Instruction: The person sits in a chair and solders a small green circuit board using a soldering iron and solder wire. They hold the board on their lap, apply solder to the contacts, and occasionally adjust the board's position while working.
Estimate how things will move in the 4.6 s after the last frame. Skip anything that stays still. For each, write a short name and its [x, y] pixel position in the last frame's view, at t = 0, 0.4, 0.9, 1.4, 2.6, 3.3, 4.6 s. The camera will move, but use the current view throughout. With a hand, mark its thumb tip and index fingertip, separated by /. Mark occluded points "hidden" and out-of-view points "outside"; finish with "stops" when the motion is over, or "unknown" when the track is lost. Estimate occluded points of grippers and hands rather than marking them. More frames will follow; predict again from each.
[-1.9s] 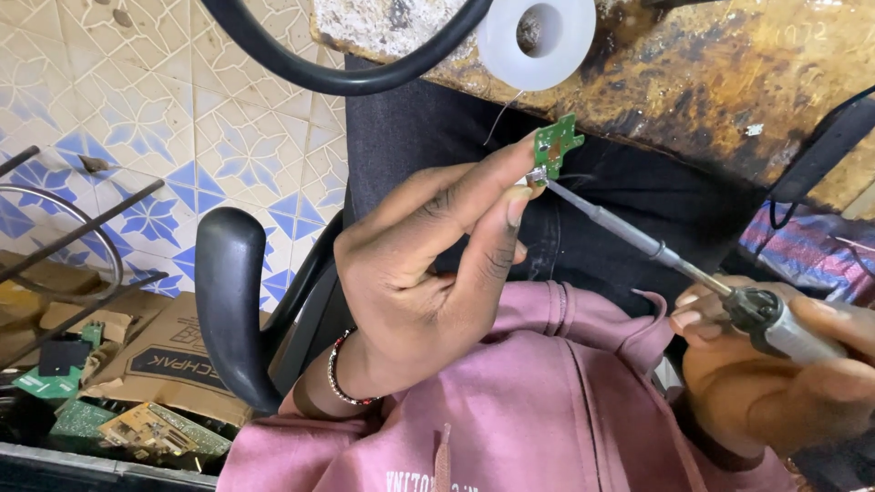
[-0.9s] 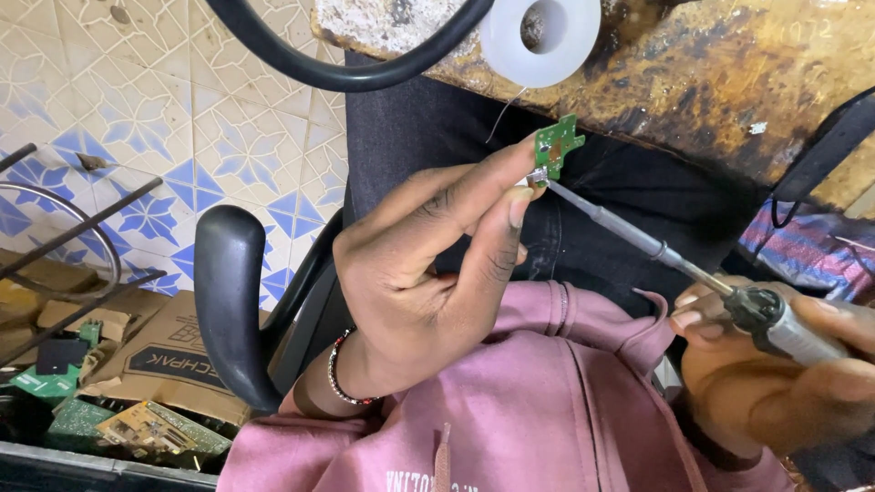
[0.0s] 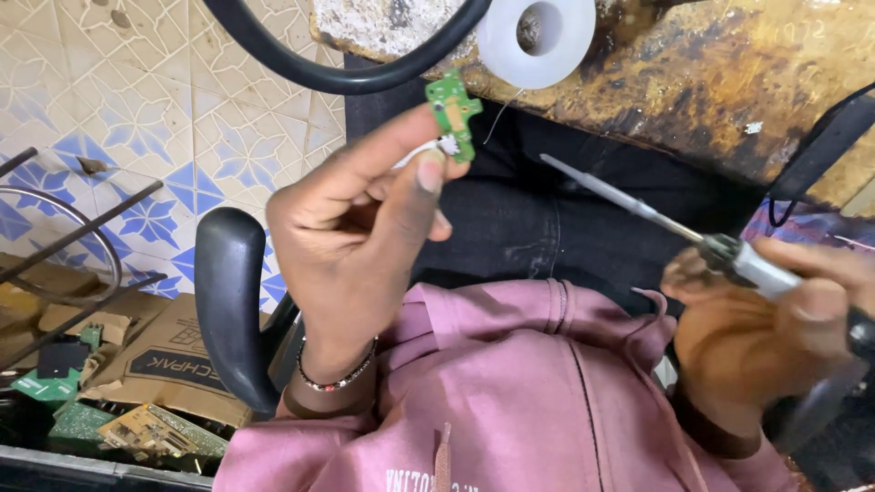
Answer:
small green circuit board with white plug: [453, 118] [412, 112] [422, 115] [442, 122] [561, 173] [568, 175] [572, 171]
soldering iron: [719, 251] [644, 217] [639, 216] [643, 214] [787, 334] [772, 327] [788, 332]
left hand: [436, 166]/[429, 115] [398, 150]/[392, 109] [408, 153]/[403, 116] [427, 156]/[419, 120] [520, 196]/[534, 176] [522, 194]/[542, 174] [519, 191]/[543, 170]
right hand: [821, 302]/[780, 270] [726, 240]/[686, 216] [720, 240]/[680, 215] [722, 237]/[683, 211] [779, 330]/[764, 350] [852, 388]/[765, 346] [842, 392]/[767, 351]

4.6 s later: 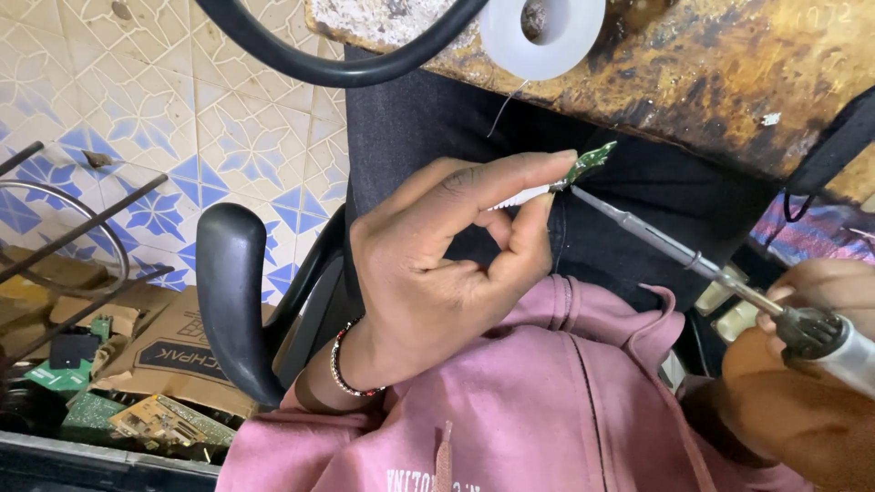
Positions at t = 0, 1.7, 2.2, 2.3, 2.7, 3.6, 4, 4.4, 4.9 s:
small green circuit board with white plug: [587, 164] [586, 157] [617, 147] [699, 127] [770, 46] [780, 32] [780, 32] [780, 32] [785, 15]
soldering iron: [807, 331] [776, 332] [861, 294] outside outside [786, 328] [838, 265] [859, 272] outside
white spool of solder wire: [541, 21] [541, 21] [541, 21] [541, 21] [541, 21] [636, 194] [606, 238] [569, 248] [611, 173]
left hand: [530, 185]/[557, 163] [522, 177]/[559, 163] [564, 181]/[579, 147] [631, 173]/[654, 132] [688, 125]/[717, 49] [711, 236]/[611, 146] [714, 383]/[674, 221] [701, 294]/[684, 268] [714, 131]/[695, 118]
right hand: [864, 393]/[783, 349] outside/[807, 369] [856, 328]/[854, 330] [853, 327]/[858, 321] outside [665, 361]/[753, 348] [792, 333]/[714, 297] [844, 350]/[734, 301] outside

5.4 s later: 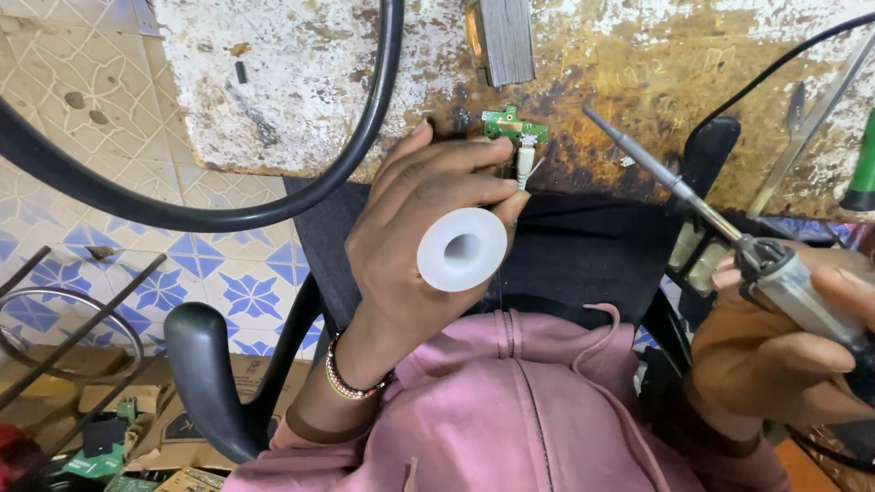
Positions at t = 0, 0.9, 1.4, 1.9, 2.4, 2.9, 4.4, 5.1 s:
small green circuit board with white plug: [517, 128] [511, 129] [509, 128] [509, 127] [508, 127] [509, 127] [511, 134] [504, 178]
soldering iron: [763, 261] [726, 241] [721, 231] [716, 231] [718, 233] [716, 233] [791, 257] [836, 274]
white spool of solder wire: [462, 250] [477, 233] [478, 233] [478, 233] [479, 232] [480, 232] [459, 244] [539, 272]
left hand: [524, 197]/[511, 187] [518, 185]/[510, 180] [518, 184]/[505, 181] [518, 183]/[505, 178] [518, 181]/[508, 179] [516, 183]/[507, 177] [512, 194]/[497, 188] [606, 262]/[589, 245]
right hand: [837, 339]/[822, 275] [822, 309]/[784, 242] [800, 290]/[777, 226] [795, 296]/[772, 232] [800, 292]/[776, 225] [801, 290]/[773, 224] [849, 330]/[733, 297] [873, 366]/[775, 320]

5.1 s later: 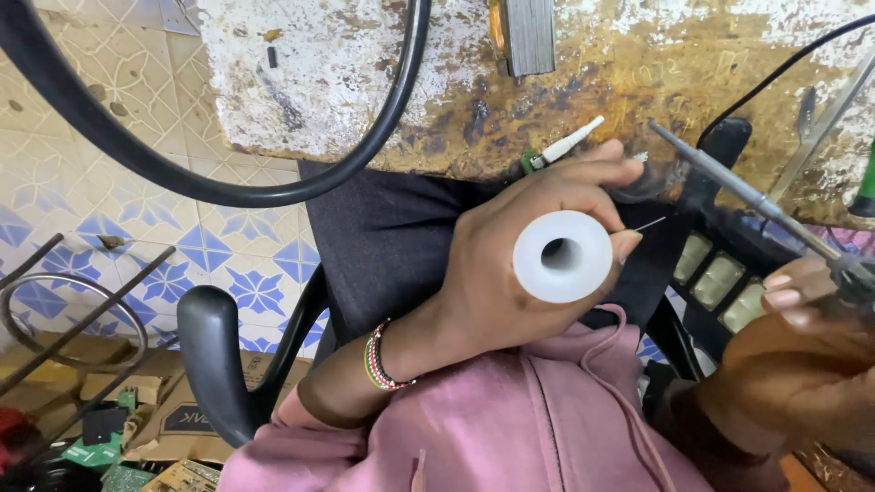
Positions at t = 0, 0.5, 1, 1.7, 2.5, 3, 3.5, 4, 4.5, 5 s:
small green circuit board with white plug: [533, 161] [555, 179] [556, 180] [557, 180] [556, 182] [552, 175] [553, 198] [553, 198] [553, 198] [544, 171]
soldering iron: [855, 277] [791, 275] [744, 273] [725, 258] [723, 258] [753, 258] [685, 209] [715, 224] [792, 262] [685, 138]
white spool of solder wire: [562, 257] [484, 250] [490, 247] [492, 248] [493, 247] [461, 245] [406, 113] [385, 79] [363, 77] [363, 77]
left hand: [631, 246]/[615, 228] [545, 211]/[529, 202] [541, 206]/[527, 199] [543, 211]/[530, 201] [543, 213]/[530, 201] [525, 213]/[504, 205] [466, 118]/[407, 84] [425, 122]/outside [551, 252]/[542, 255] [565, 191]/[574, 196]
right hand: outside/[790, 323] outside/[837, 262] [821, 343]/[800, 300] [805, 303]/[790, 263] [799, 307]/[783, 263] [834, 316]/[813, 269] [743, 199]/[683, 218] unknown

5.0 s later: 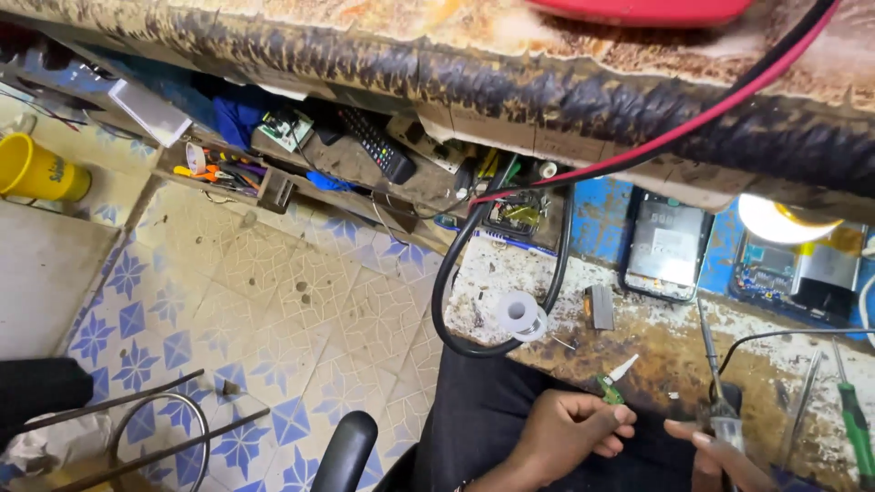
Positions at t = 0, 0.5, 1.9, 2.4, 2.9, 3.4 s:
small green circuit board with white plug: [611, 391] [614, 427] [619, 411] [642, 455] [640, 456] [639, 483]
soldering iron: [723, 413] [699, 395] [749, 454] [769, 485] outside outside
left hand: [625, 407]/[633, 417] [621, 450]/[615, 461] [619, 449]/[623, 438] outside/[641, 482] outside/[641, 480] outside
right hand: [707, 471]/[683, 426] [651, 434]/[663, 408] [668, 483]/[705, 484] outside outside outside

